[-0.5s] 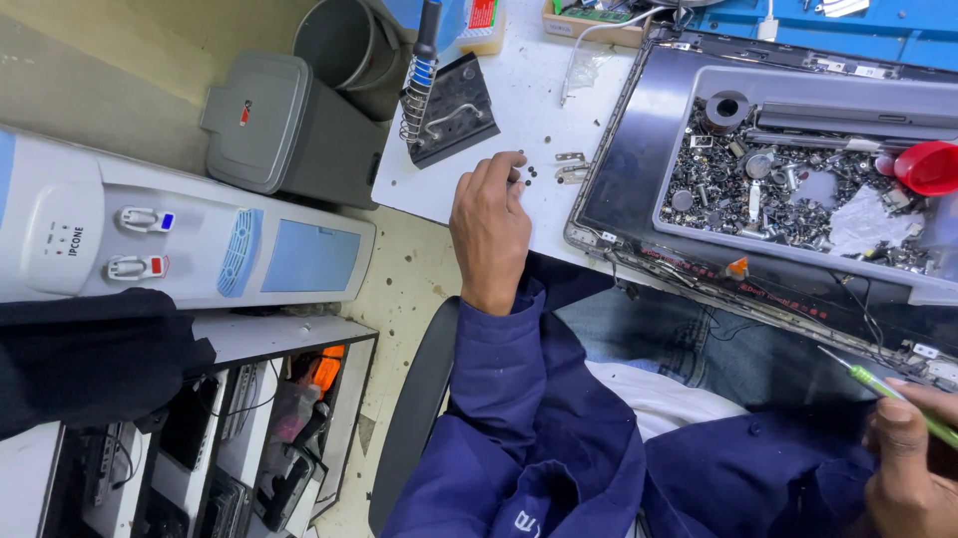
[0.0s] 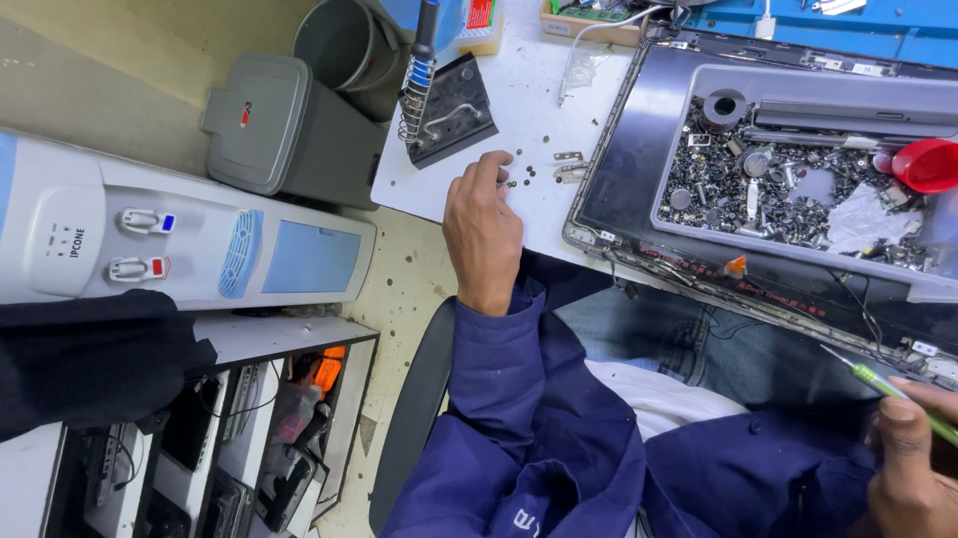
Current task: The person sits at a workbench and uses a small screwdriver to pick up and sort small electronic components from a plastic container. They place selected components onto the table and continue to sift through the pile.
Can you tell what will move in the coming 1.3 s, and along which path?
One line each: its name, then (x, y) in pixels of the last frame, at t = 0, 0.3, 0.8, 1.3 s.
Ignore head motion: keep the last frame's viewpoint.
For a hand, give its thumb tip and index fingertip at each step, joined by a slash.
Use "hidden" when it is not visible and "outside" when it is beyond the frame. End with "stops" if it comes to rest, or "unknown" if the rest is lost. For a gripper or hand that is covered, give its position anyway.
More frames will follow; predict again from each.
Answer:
small green screwdriver: (901, 399) (901, 397) (946, 419) outside
left hand: (492, 195)/(510, 163) (498, 190)/(508, 163) (531, 183)/(548, 160) (699, 238)/(697, 200)
right hand: (901, 392)/(893, 383) (903, 390)/(895, 381) (939, 401)/outside outside/(952, 276)

